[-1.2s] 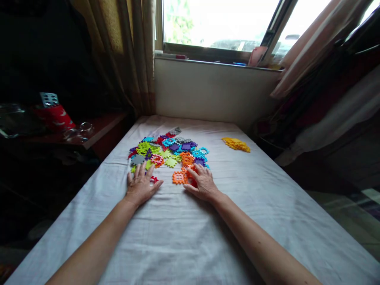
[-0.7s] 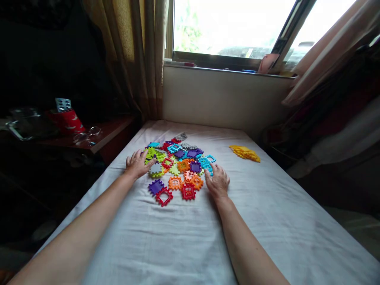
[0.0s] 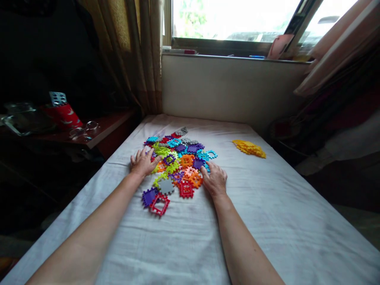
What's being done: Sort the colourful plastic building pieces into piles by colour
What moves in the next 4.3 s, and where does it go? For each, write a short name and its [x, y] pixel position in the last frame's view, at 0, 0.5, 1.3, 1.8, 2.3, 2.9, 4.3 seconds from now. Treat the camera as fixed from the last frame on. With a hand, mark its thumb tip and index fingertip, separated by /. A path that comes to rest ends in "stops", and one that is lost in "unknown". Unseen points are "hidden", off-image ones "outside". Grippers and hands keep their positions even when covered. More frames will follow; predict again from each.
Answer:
red square window piece: [186, 189] [186, 189] [186, 189] [186, 189] [188, 191] [195, 183] [230, 181]
red arch frame piece: [159, 205] [160, 203] [160, 193] [158, 185] [156, 185] [151, 184] [154, 181]
left hand: [162, 157]/[155, 150] [164, 198]/[160, 173] [163, 193]/[166, 183] [162, 189]/[162, 175] [159, 188]/[158, 173] [153, 190]/[149, 173] [157, 187]/[152, 177]
right hand: [203, 167]/[204, 162] [204, 167]/[206, 161] [203, 171]/[200, 168] [199, 172]/[197, 170] [185, 197]/[185, 185] [189, 185]/[193, 182] [226, 182]/[226, 178]

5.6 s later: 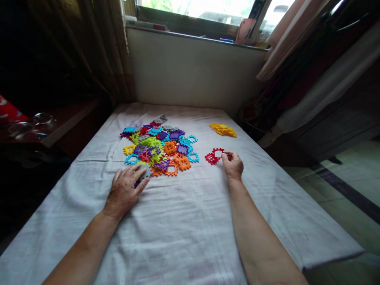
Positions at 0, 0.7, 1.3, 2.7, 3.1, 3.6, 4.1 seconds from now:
red toothed piece: hidden hidden hidden [157, 147] [218, 149] [218, 152] [217, 155]
grey solid square piece: [147, 172] [149, 180] [151, 185] stops
left hand: [147, 178]/[147, 170] [147, 181]/[145, 173] [146, 179]/[146, 171] [149, 180]/[149, 170] [147, 180]/[147, 170] [137, 172]/[137, 167] [136, 174]/[135, 168]
right hand: [223, 153]/[223, 154] [215, 160]/[213, 156] [150, 162]/[152, 153] [155, 153]/[154, 140] [215, 148]/[218, 143] [206, 149]/[204, 145] [141, 157]/[148, 154]

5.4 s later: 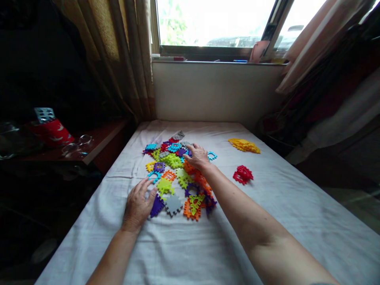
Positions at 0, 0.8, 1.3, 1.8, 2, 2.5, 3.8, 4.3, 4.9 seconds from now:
red triangle piece: hidden [188, 163] [189, 164] [242, 165] [236, 167] stops
red square frame piece: hidden hidden hidden hidden hidden hidden [181, 155] [180, 163] [183, 167]
red square window piece: hidden hidden hidden hidden hidden hidden [178, 147] [181, 153] [184, 160]
left hand: [155, 188]/[153, 181] [150, 187]/[151, 180] [175, 173]/[175, 166] [193, 169]/[191, 161] [190, 164]/[187, 162] [168, 147]/[161, 145] [179, 148]/[178, 152] [184, 157]/[184, 152] [166, 179]/[166, 168]
right hand: [184, 155]/[186, 146] [189, 168]/[192, 175] [190, 165]/[190, 163] [245, 165]/[241, 169] [245, 161]/[241, 161] [232, 153]/[229, 153] [224, 153]/[221, 153] [223, 153]/[220, 154] [200, 170]/[196, 169]

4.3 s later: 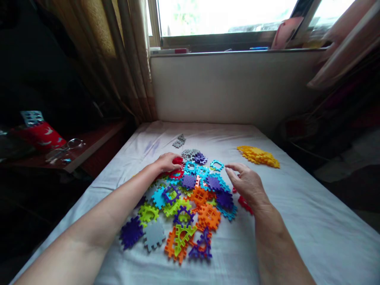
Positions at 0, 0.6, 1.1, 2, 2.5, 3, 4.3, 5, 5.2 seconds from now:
red solid square piece: hidden [167, 206] [163, 212] [257, 193] [262, 203] [262, 203] hidden hidden hidden
red square frame piece: [176, 173] [176, 181] [176, 181] [176, 181] [176, 181] [177, 180] [262, 204] hidden hidden
red square window piece: [178, 162] [178, 171] [178, 171] [178, 171] [178, 171] [178, 171] [176, 172] [186, 169] [216, 177]
light blue arch frame piece: hidden hidden [121, 203] [129, 194] stops
left hand: [180, 167]/[181, 160] [148, 200]/[152, 184] [123, 202]/[129, 193] [125, 201]/[130, 192] stops
right hand: [226, 169]/[222, 168] [193, 190]/[189, 188] [159, 216]/[162, 200] [247, 190]/[244, 188] [211, 184]/[209, 178] [175, 184]/[176, 174] [173, 174]/[179, 174] [192, 167]/[191, 166] [224, 171]/[222, 169]

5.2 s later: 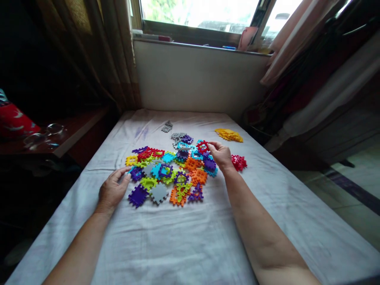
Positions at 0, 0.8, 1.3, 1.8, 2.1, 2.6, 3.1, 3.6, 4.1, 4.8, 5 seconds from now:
red square window piece: [202, 147] [230, 158] [230, 158] hidden hidden hidden hidden hidden hidden hidden hidden
red openwork piece: [145, 154] [145, 154] [145, 154] [143, 156] [177, 147] [231, 155] [231, 158] hidden hidden hidden hidden
red toothed piece: hidden hidden hidden hidden hidden hidden [141, 157] [141, 157] [139, 159] [186, 151] [234, 155]
right hand: [208, 143]/[205, 144] [236, 150]/[233, 149] [163, 153]/[162, 150] [144, 158]/[146, 151] [178, 151]/[179, 144] [229, 155]/[232, 151] [192, 153]/[191, 151] [144, 169]/[150, 166] [143, 162]/[145, 160] [184, 154]/[186, 146] [228, 155]/[234, 150]

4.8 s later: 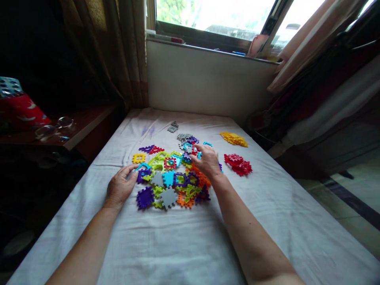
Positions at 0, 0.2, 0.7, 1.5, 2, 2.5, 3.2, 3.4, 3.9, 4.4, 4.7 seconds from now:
red toothed piece: [195, 152] [241, 159] [237, 160] [238, 163] hidden hidden hidden hidden hidden hidden hidden
red square frame piece: [170, 163] [170, 163] [170, 163] [178, 158] [240, 157] [240, 161] hidden hidden hidden hidden hidden
red triangle piece: [157, 150] [157, 150] [157, 150] [157, 150] [157, 150] [157, 150] [153, 149] [164, 143] [238, 159] hidden hidden
pile of red pieces: [238, 165] [238, 165] [238, 165] [238, 165] [238, 165] [238, 165] [238, 165] [238, 165] [239, 161] [228, 152] [218, 139]
right hand: [192, 155]/[193, 147] [235, 159]/[240, 154] [233, 159]/[234, 155] [178, 163]/[177, 156] [240, 159]/[244, 155] [202, 152]/[202, 148] [154, 152]/[155, 148] [164, 146]/[165, 141] [237, 160]/[243, 155] [223, 157]/[230, 146] [214, 145]/[221, 137]

